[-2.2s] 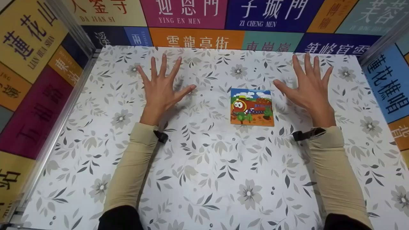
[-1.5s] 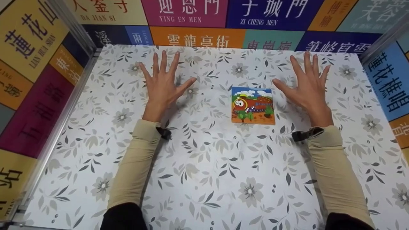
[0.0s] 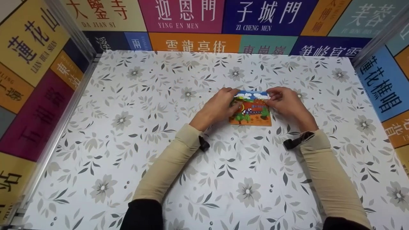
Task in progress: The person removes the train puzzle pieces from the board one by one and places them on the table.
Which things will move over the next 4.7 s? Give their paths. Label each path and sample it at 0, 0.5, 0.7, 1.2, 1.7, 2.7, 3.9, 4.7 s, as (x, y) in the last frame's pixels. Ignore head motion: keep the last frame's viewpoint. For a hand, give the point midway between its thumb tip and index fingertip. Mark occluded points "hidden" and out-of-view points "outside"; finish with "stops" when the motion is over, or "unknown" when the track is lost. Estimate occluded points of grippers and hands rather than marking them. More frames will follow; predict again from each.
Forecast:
puzzle piece with cloud and red-brown tab: (261, 97) (261, 97) (261, 97) (261, 97) (261, 97) (262, 98) (262, 98) (236, 84)
left hand: (245, 94) (255, 97) (257, 96) (261, 95) (263, 96) (264, 94) (265, 95) (240, 81)

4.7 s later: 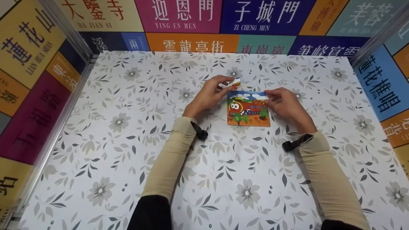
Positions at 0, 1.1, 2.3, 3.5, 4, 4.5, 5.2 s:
puzzle piece with cloud and red-brown tab: (235, 84) (219, 94) (217, 96) hidden hidden (216, 94) (216, 94)
left hand: (238, 82) (222, 90) (222, 91) (247, 95) (249, 97) stops

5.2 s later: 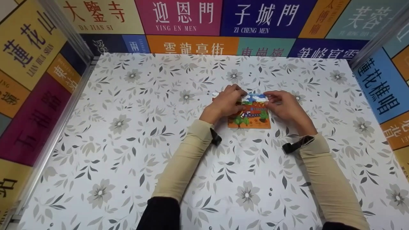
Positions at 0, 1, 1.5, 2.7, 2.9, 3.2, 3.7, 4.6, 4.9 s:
puzzle piece with blue sky between clouds: (249, 98) (250, 98) (250, 98) (250, 97) (250, 96) (247, 93) (233, 90) (208, 92) (205, 95)
left hand: (250, 99) (252, 97) (252, 97) (250, 96) (250, 94) (246, 90) (234, 87) (207, 89) (205, 91)

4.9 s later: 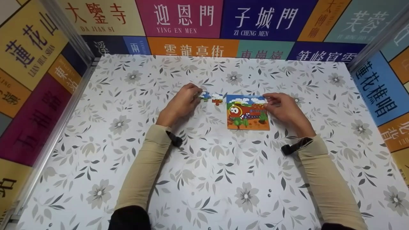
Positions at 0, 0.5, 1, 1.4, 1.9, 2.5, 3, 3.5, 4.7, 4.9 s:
left hand: (205, 92) (205, 95) (206, 94) (212, 92) (233, 97) (237, 100) (239, 101) (240, 99) (235, 96) (231, 95)

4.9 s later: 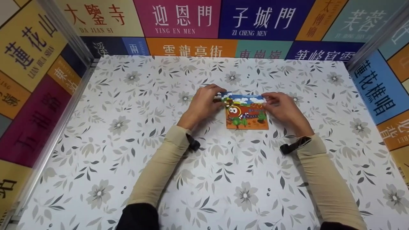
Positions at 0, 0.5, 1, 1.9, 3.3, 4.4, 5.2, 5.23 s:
puzzle piece with cloud and green hill: (227, 98) (215, 93) (206, 91) (189, 96) stops
left hand: (230, 95) (218, 91) (209, 89) (191, 94) (195, 89) (247, 103) (259, 109) (259, 109)

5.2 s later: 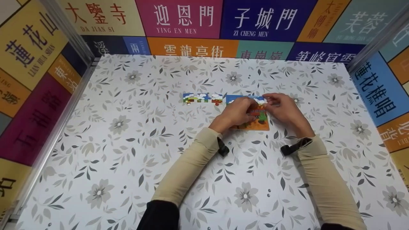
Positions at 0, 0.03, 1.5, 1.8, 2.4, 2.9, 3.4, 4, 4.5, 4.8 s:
puzzle piece with train rear and cactus: (262, 113) (262, 113) (261, 112) (260, 111) (259, 111) (251, 108) (232, 107) (217, 109) stops
left hand: (260, 110) (260, 110) (261, 108) (262, 109) (262, 109) (255, 104) (235, 103) (220, 107) stops

